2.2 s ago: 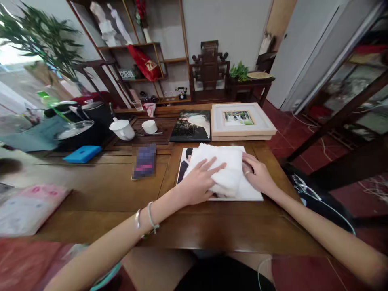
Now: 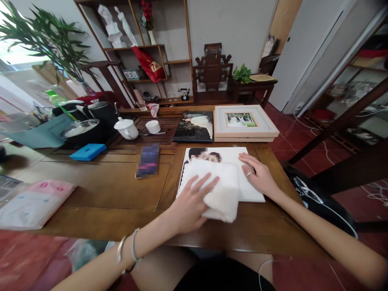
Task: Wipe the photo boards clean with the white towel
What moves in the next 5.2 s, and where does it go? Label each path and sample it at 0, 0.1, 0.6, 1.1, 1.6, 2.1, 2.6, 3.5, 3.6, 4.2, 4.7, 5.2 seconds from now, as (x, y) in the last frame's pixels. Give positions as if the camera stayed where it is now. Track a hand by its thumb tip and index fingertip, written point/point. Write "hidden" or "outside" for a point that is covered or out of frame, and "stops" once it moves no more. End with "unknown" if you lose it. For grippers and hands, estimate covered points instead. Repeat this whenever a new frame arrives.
white towel: (211, 188) (206, 172) (197, 158) (215, 186) (200, 166) (215, 172) (227, 183) (236, 205) (234, 197) (220, 162) (223, 166) (221, 158)
left hand: (206, 216)/(217, 203) (204, 195)/(210, 186) (198, 175)/(202, 169) (211, 213)/(216, 200) (206, 189)/(204, 183) (218, 195)/(218, 186) (233, 205)/(229, 198) (246, 223)/(243, 205) (243, 215)/(239, 201) (218, 182)/(221, 179) (209, 180)/(227, 179) (216, 168)/(231, 161)

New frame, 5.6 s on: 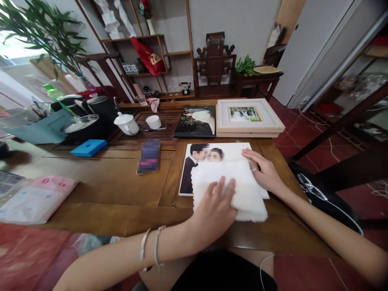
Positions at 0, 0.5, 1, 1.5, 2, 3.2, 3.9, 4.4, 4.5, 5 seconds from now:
white towel: (228, 189) (221, 156) (232, 193) (225, 180) (211, 161) (201, 150) (200, 156) (197, 165) (198, 185) (204, 153)
left hand: (234, 210)/(232, 206) (236, 175)/(228, 168) (239, 225)/(238, 212) (230, 204)/(231, 202) (215, 181)/(223, 175) (205, 166)/(213, 159) (206, 173)/(213, 166) (198, 186)/(204, 186) (197, 209)/(202, 209) (208, 169)/(213, 164)

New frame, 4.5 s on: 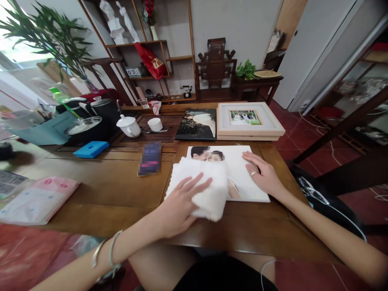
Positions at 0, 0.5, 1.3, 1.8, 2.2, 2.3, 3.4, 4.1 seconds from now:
white towel: (199, 188) (204, 155) (216, 166) (231, 183) (230, 184) (217, 166) (218, 158) (223, 156)
left hand: (198, 211)/(203, 212) (208, 171)/(214, 166) (220, 187)/(222, 181) (241, 203)/(238, 195) (242, 207)/(238, 196) (232, 184)/(230, 176) (225, 176)/(224, 171) (223, 173)/(234, 171)

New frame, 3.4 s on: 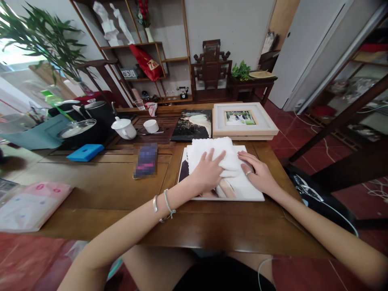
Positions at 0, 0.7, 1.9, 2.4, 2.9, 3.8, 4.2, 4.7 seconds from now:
white towel: (214, 158) (218, 157) (211, 195) (200, 161) (215, 179) (212, 158) (197, 163) (185, 152)
left hand: (220, 176)/(220, 172) (219, 174)/(230, 171) (224, 218)/(219, 208) (210, 181)/(210, 175) (213, 195)/(215, 195) (217, 176)/(219, 174) (202, 180)/(207, 174) (191, 164)/(194, 160)
right hand: (242, 165)/(236, 158) (243, 165)/(236, 158) (243, 164)/(236, 158) (242, 164)/(236, 157) (242, 165)/(236, 158) (243, 165)/(236, 158) (239, 167)/(237, 158) (222, 193)/(217, 169)

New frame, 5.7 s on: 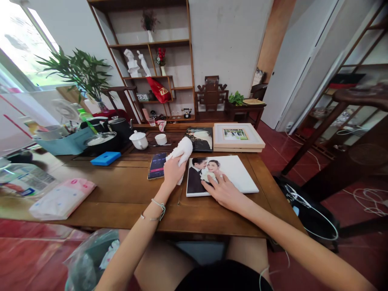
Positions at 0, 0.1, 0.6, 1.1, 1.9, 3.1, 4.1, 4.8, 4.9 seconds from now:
white towel: (180, 154) (179, 154) (179, 153) (178, 153) (187, 161) (183, 161) (187, 175) (196, 176) (191, 170)
white wedding photo board with yellow stand: (220, 175) (220, 175) (221, 149) (239, 168) (228, 178) (220, 180) (218, 175) stops
left hand: (183, 160)/(184, 160) (183, 159)/(184, 159) (181, 159)/(182, 159) (181, 159)/(183, 160) (201, 170)/(197, 165) (193, 168)/(193, 163) (193, 187)/(196, 185) (206, 191)/(207, 186) (202, 179)/(202, 173)
right hand: (214, 190)/(201, 182) (213, 189)/(202, 181) (242, 167)/(237, 157) (257, 165)/(259, 161) (237, 184)/(242, 177) (236, 161)/(234, 160) (233, 170)/(229, 163) stops

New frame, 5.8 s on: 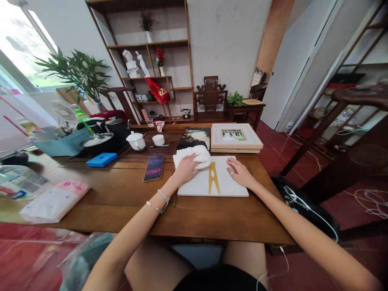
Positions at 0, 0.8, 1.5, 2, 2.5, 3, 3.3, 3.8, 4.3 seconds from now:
white towel: (193, 158) (189, 162) (197, 163) (191, 185) (186, 179) (190, 167) (197, 166) (210, 166) (219, 186)
left hand: (197, 168)/(202, 162) (195, 172)/(198, 169) (200, 176)/(204, 172) (199, 191)/(199, 183) (190, 194)/(197, 194) (204, 178)/(205, 169) (203, 180)/(210, 176) (217, 178)/(220, 174) (232, 206)/(230, 200)

